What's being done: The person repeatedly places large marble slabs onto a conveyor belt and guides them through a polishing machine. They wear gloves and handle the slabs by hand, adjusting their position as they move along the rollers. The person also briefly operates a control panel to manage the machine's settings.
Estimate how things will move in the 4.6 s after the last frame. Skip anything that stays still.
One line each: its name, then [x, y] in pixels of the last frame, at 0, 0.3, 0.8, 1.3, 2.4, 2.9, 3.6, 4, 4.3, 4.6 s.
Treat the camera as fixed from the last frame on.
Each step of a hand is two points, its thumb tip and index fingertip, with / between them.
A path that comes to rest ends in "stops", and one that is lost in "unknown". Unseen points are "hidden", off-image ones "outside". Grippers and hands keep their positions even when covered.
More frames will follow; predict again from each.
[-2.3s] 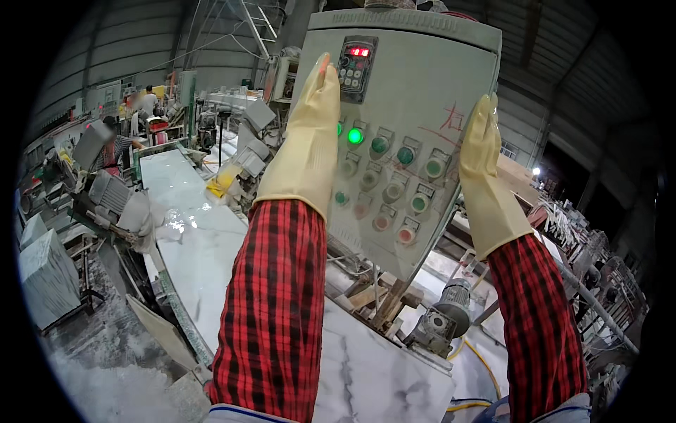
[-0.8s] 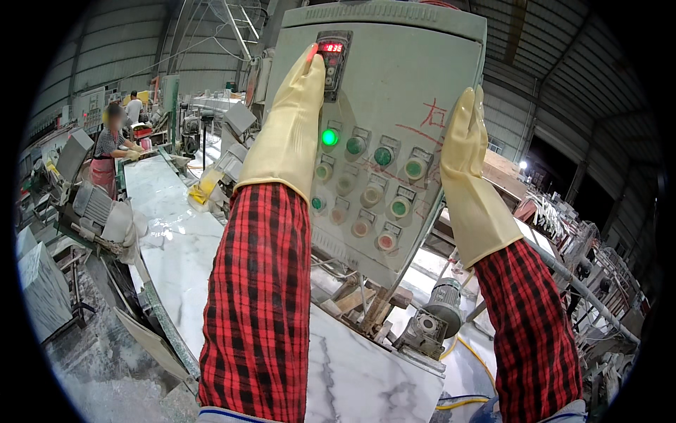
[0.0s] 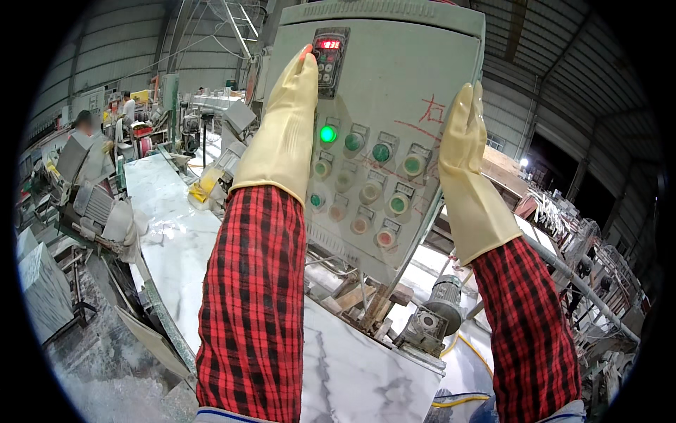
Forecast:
left hand: [312, 52]/[311, 47] [295, 89]/[303, 79] outside outside unknown

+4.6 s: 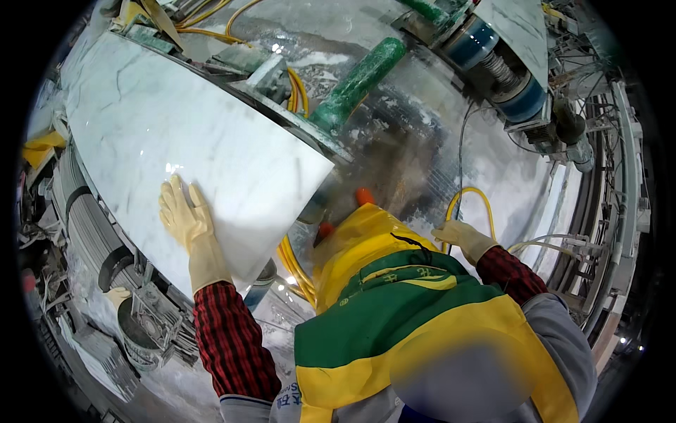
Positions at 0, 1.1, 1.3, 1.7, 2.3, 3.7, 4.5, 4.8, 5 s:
white marble slab with faint veins: [207, 159] [204, 177] [202, 174] [202, 174] [219, 206] [224, 199] [222, 196] [219, 202] [221, 204]
left hand: [193, 187]/[174, 177] [200, 194]/[184, 184] [201, 196]/[185, 185] [201, 196]/[186, 187] [202, 196]/[189, 192] [214, 206]/[196, 196] [221, 210]/[202, 199] [225, 211]/[205, 203] [226, 212]/[206, 204]
right hand: [431, 235]/[432, 234] [327, 184]/[348, 186] [330, 183]/[350, 182] [334, 186]/[340, 187] [350, 178]/[357, 183] [357, 186]/[364, 194] [363, 195]/[363, 200] [359, 197]/[364, 204] [360, 197]/[366, 205]

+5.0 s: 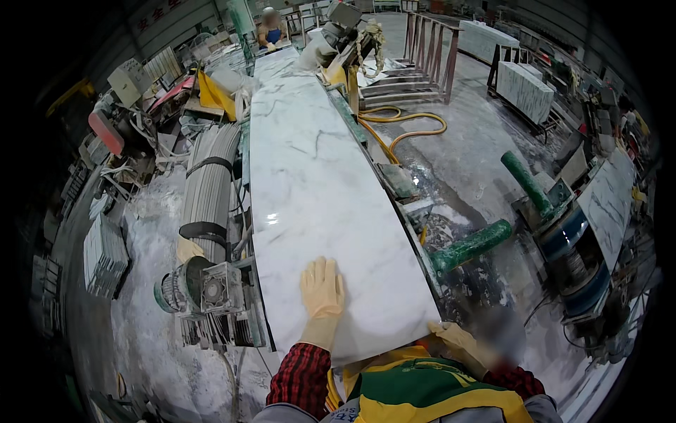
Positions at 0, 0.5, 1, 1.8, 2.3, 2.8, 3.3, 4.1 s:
white marble slab with faint veins: [339, 270] [342, 272] [346, 283] [341, 281] [470, 238] [563, 260] [547, 284] [566, 269]
left hand: [340, 277]/[333, 261] [341, 282]/[334, 265] [312, 253]/[304, 233] [281, 217]/[261, 220] [369, 170]/[340, 184] [509, 219]/[498, 231] [517, 234]/[502, 244] [540, 224]/[526, 232]
right hand: [430, 326]/[429, 335] [430, 331]/[427, 333] [427, 333]/[430, 339] [404, 337]/[394, 341] [515, 304]/[511, 298] [601, 275]/[599, 273] [584, 299]/[581, 310] [566, 331]/[555, 337]

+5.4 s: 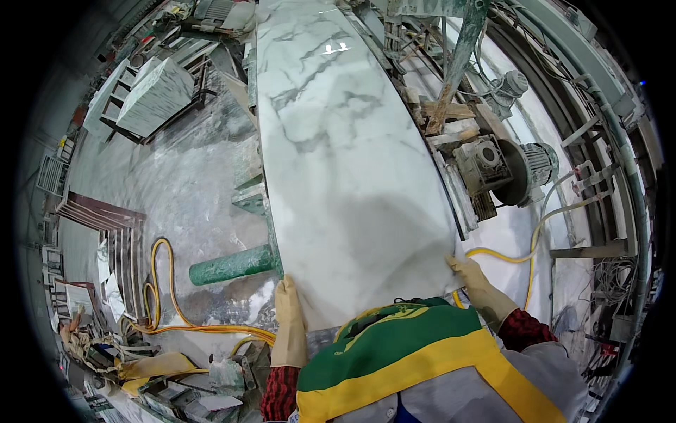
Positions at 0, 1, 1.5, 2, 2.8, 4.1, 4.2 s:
white marble slab with faint veins: [362, 231] [354, 208] [346, 208] [358, 209] [360, 207] [351, 195] [352, 195]
left hand: [286, 276]/[291, 281] [328, 234]/[313, 209] [301, 320]/[285, 312] [296, 304]/[298, 309] [333, 302]/[330, 261] [327, 282]/[339, 290] [327, 281]/[339, 292]
right hand: [448, 257]/[446, 263] [366, 164]/[369, 135] [356, 132]/[359, 108] [383, 200]/[386, 170] [397, 225]/[399, 198] [388, 260]/[382, 269] [389, 261]/[383, 270]

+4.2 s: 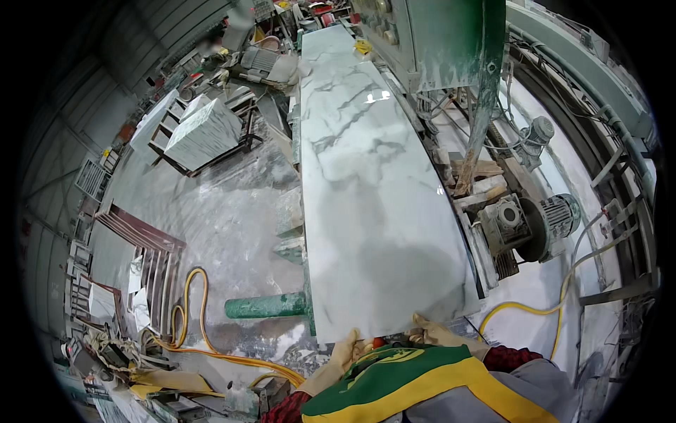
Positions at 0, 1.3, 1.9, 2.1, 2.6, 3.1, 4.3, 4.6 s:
white marble slab with faint veins: [384, 254] [380, 263] [351, 306] [344, 311] stops
left hand: [354, 329]/[364, 339] outside outside outside outside outside outside outside
right hand: [415, 315]/[408, 323] [364, 320]/[355, 313] [457, 268]/[451, 256] [486, 292]/[484, 277] [448, 370]/[446, 357] [455, 397]/[453, 390] outside outside

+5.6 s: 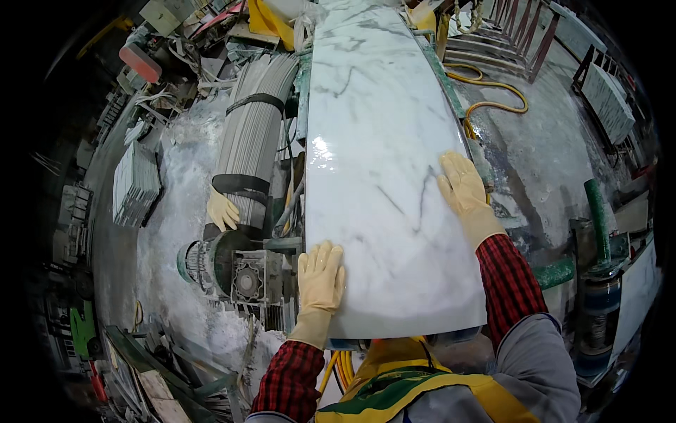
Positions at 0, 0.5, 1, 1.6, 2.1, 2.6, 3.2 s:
white marble slab with dark veins: [389, 211] [388, 226] [394, 235] [396, 234] [396, 238] stops
left hand: [341, 269]/[337, 249] [341, 266]/[337, 246] [342, 267]/[337, 249] [343, 271]/[339, 255] [343, 275]/[338, 259] [342, 277]/[337, 260] [341, 281]/[337, 265]
right hand: [443, 179]/[444, 158] [449, 245]/[455, 223] [453, 287]/[460, 267] [454, 291]/[461, 271] [454, 296]/[461, 278] [453, 301]/[461, 284] [453, 306]/[462, 289]

